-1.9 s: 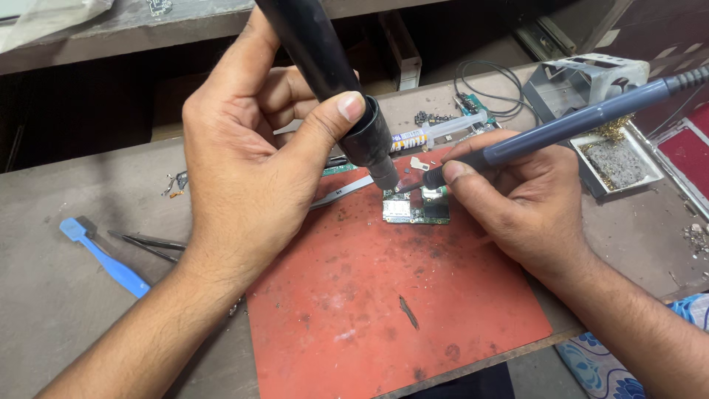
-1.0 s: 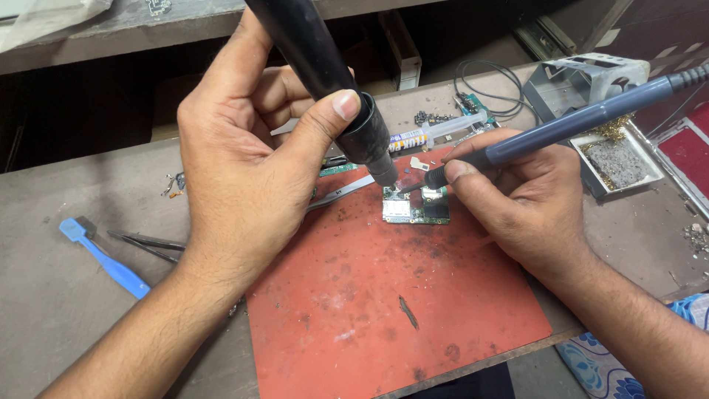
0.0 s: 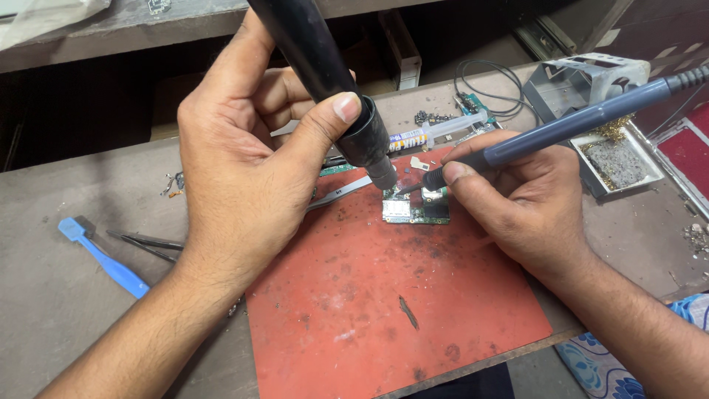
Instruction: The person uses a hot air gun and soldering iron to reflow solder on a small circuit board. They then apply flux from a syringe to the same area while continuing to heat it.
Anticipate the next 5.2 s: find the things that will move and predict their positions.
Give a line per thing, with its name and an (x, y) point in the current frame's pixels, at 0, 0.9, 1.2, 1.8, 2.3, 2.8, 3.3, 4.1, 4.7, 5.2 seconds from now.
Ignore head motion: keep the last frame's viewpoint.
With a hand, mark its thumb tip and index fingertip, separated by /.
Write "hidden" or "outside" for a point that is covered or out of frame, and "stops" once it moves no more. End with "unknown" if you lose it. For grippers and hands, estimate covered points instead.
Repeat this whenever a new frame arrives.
black hot air gun: (322, 71) (325, 70) (335, 74) (339, 72) (346, 78) (349, 86) stops
blue-grey soldering iron: (559, 131) (568, 140) (576, 183) (588, 182) (587, 159) (577, 149) stops
left hand: (353, 100)/outside (352, 99)/outside (365, 103)/outside (370, 99)/outside (374, 107)/outside (374, 113)/(318, 6) (372, 116)/(313, 9) (374, 118)/(320, 9) (376, 117)/(322, 8) (373, 119)/(322, 15)
right hand: (455, 172)/(447, 163) (477, 156)/(475, 153) (489, 181)/(487, 166) (507, 190)/(495, 178) (499, 181)/(489, 171) (489, 182)/(483, 177) (483, 184)/(477, 184) stops

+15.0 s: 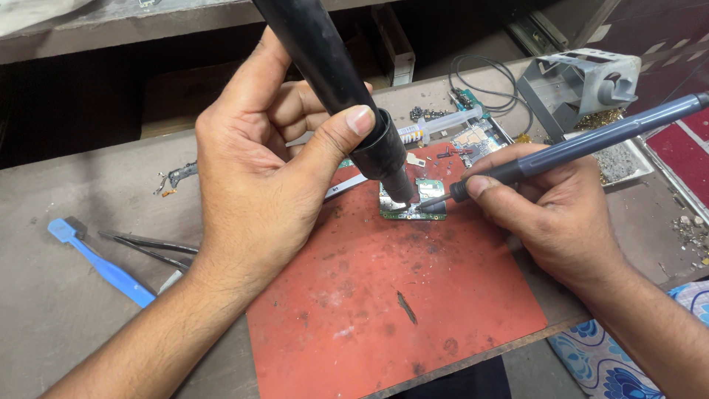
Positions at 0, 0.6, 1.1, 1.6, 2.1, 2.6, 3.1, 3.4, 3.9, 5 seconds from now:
left hand: (367, 114)/(315, 3) (365, 116)/(315, 3) (364, 113)/(314, 5) (363, 115)/(312, 4) (360, 119)/(307, 11) (358, 122)/(307, 15) (363, 115)/(312, 6) stops

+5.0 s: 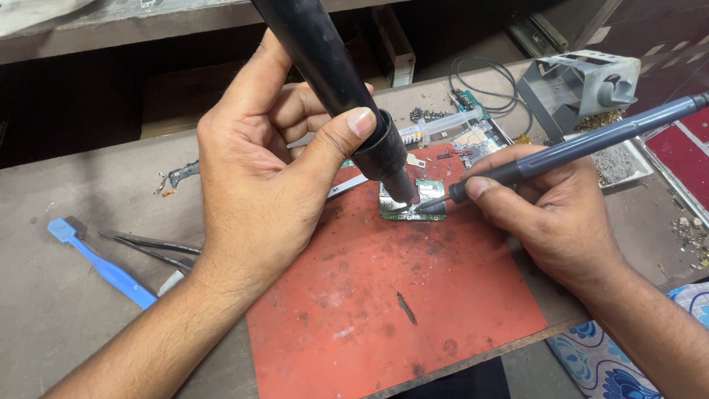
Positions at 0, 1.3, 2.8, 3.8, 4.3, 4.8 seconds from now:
left hand: (361, 121)/(308, 9) (365, 117)/(316, 7) (365, 117)/(308, 4) (370, 125)/(321, 16) (369, 128)/(320, 17) (368, 131)/(321, 24)

